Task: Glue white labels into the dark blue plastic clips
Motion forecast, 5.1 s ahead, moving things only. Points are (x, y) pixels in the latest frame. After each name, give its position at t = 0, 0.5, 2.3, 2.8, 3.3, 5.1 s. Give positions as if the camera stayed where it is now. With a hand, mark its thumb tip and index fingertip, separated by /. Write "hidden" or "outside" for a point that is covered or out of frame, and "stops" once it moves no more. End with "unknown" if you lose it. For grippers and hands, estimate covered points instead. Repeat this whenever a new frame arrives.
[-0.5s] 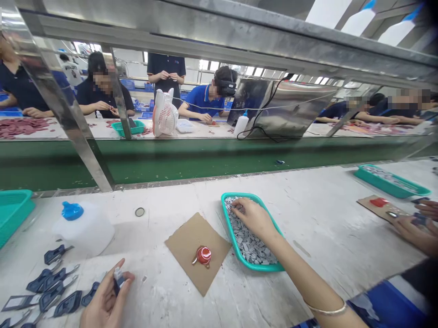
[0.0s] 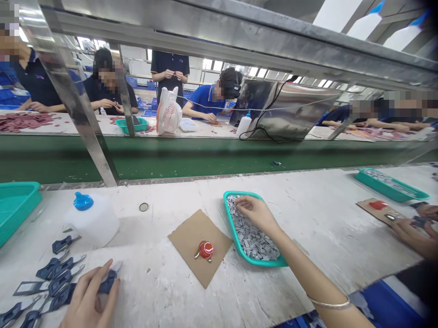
dark blue plastic clip: (276, 163) (276, 163) (276, 163) (276, 163) (276, 163) (222, 166)
small white label: hidden (213, 267) (219, 273) (224, 270) (210, 244) (257, 231)
left hand: (114, 278)/(110, 260) (188, 292)/(192, 283) unknown
right hand: (234, 202)/(235, 204) (219, 265)/(219, 262) (223, 277)/(222, 275) (225, 274)/(224, 272) (210, 243)/(209, 248) (261, 225)/(254, 231)

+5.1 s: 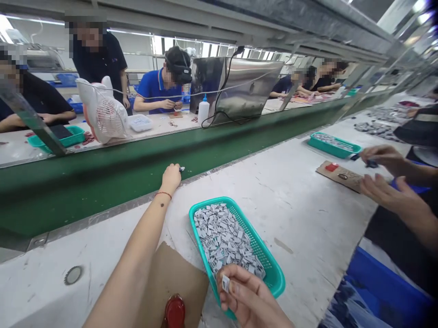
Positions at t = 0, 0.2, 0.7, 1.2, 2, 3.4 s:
dark blue plastic clip: (181, 169) (169, 174) hidden hidden hidden hidden
small white label: (225, 283) (226, 289) outside hidden hidden hidden
left hand: (186, 165)/(184, 162) (175, 169)/(175, 169) outside/(112, 289) unknown
right hand: (227, 276)/(222, 278) (228, 287)/(222, 280) outside unknown

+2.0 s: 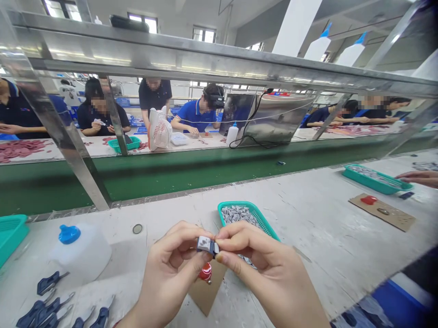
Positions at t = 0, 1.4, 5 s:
dark blue plastic clip: (208, 245) (201, 239) (121, 291)
left hand: (212, 246)/(215, 239) (211, 236)/(210, 228) unknown
right hand: (218, 250)/(220, 262) (211, 224)/(188, 218) (208, 321)/(201, 318)

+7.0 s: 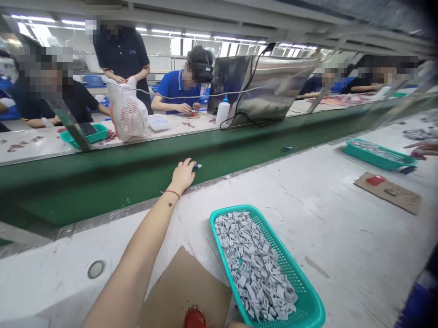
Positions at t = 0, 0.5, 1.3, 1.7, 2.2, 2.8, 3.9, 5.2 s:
dark blue plastic clip: (196, 167) (178, 185) hidden hidden hidden hidden outside hidden
left hand: (199, 172)/(197, 165) (182, 174)/(182, 175) unknown

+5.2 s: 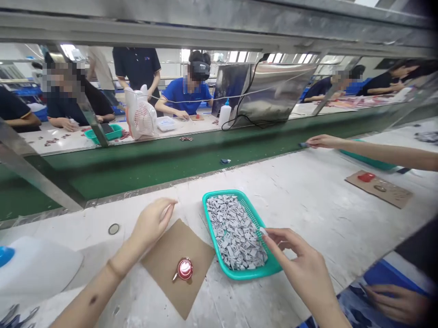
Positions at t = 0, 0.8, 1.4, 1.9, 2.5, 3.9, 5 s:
dark blue plastic clip: (225, 161) (209, 202) (185, 266) outside outside (118, 327) outside
small white label: (263, 231) (279, 233) (221, 267) outside (176, 266) (178, 266) outside
left hand: (172, 205)/(178, 204) (225, 164)/(222, 161) (214, 255)/(211, 264) (164, 323)/outside (143, 322)/(151, 320) (132, 315)/(145, 302) outside/(140, 323)
right hand: (264, 235)/(261, 235) (279, 235)/(277, 238) (226, 272)/(221, 266) outside (180, 263)/(177, 271) (182, 263)/(180, 267) outside

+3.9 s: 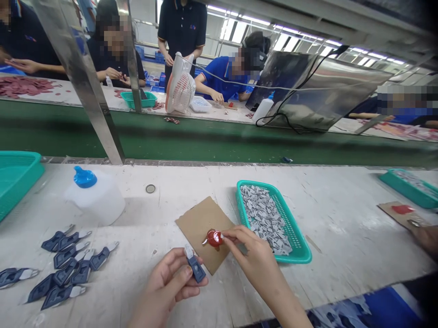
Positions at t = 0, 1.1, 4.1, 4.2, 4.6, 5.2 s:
dark blue plastic clip: (195, 265) (200, 274) hidden hidden hidden hidden
dark blue plastic clip: (287, 159) (287, 159) (238, 160) (238, 160) (226, 149) (200, 214)
small white label: (220, 235) (209, 276) hidden hidden hidden hidden
left hand: (195, 260)/(193, 255) (209, 277)/(204, 268) (244, 163)/(243, 156) (243, 163)/(242, 157) (234, 151)/(231, 147) (201, 210)/(200, 204)
right hand: (226, 234)/(220, 237) (214, 276)/(208, 279) unknown

